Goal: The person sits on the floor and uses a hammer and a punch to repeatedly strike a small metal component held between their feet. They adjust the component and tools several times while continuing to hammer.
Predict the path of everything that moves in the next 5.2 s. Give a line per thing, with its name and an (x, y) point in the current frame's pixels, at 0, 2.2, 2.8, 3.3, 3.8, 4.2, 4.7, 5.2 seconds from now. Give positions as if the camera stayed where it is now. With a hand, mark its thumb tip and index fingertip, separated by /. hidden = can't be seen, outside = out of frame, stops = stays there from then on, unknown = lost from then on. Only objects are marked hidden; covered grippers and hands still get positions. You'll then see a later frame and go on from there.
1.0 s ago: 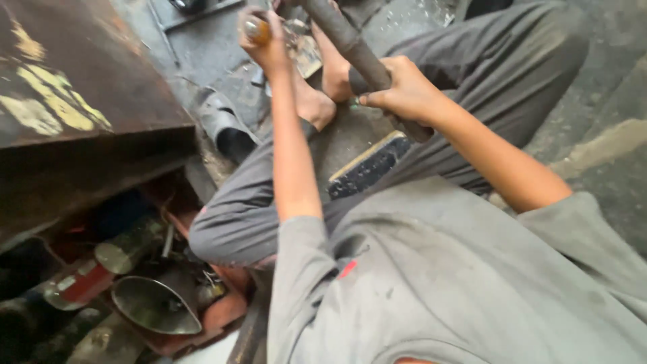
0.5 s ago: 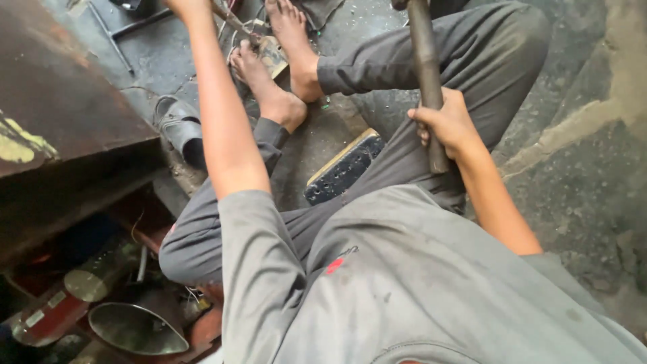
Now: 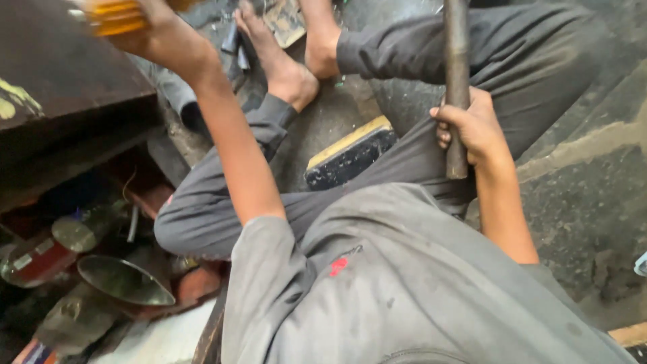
hammer with metal head: (457, 66) (415, 56) (314, 11) outside outside outside outside (346, 11)
orange-handled screwdriver: (152, 8) outside outside outside outside outside outside outside
right hand: (432, 111)/(446, 108) (403, 119)/(412, 111) (328, 73)/(336, 61) (341, 70)/(348, 53) (331, 57)/(345, 56) (362, 53)/(391, 61) (364, 73)/(385, 68) (349, 101)/(376, 90)

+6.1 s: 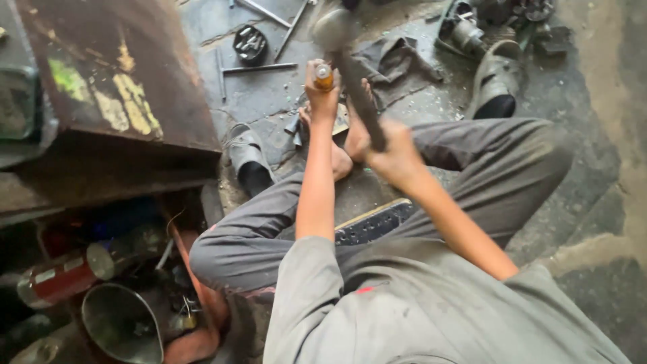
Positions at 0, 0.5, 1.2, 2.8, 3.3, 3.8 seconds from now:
hammer with metal head: (356, 89) (395, 56) (374, 105) (492, 180) (488, 189) (490, 179)
orange-handled screwdriver: (323, 79) (326, 78) (334, 81) hidden hidden (279, 110)
right hand: (362, 137)/(375, 134) (382, 106)/(396, 85) (365, 152)/(379, 153) (482, 223)/(494, 221) (480, 229)/(492, 226) (483, 221)/(494, 217)

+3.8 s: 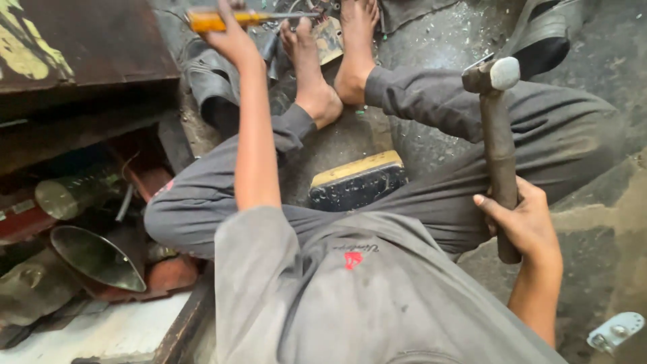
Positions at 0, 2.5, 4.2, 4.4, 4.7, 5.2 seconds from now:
hammer with metal head: (499, 152) (489, 146) (488, 147) (488, 145) stops
orange-handled screwdriver: (251, 18) hidden hidden (296, 47) (292, 44) (310, 9)
right hand: (476, 199)/(490, 196) (470, 193)/(483, 186) stops

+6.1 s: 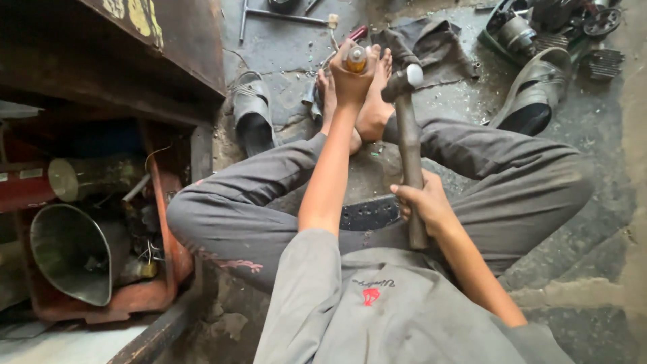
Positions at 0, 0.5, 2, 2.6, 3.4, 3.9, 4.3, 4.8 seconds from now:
hammer with metal head: (408, 150) (418, 79) (533, 168) (460, 170) (445, 110) (407, 90) (398, 117) (392, 122)
orange-handled screwdriver: (356, 61) (363, 53) hidden hidden (349, 64) (361, 67) (354, 74) (350, 78)
left hand: (371, 48)/(362, 57) (377, 45)/(369, 35) unknown
right hand: (394, 189)/(402, 186) (428, 126)/(413, 140) (481, 230)/(496, 230) (431, 226)/(443, 224) (416, 132)/(431, 138) (402, 151)/(415, 143) (394, 155)/(405, 150) (384, 170)/(392, 152)

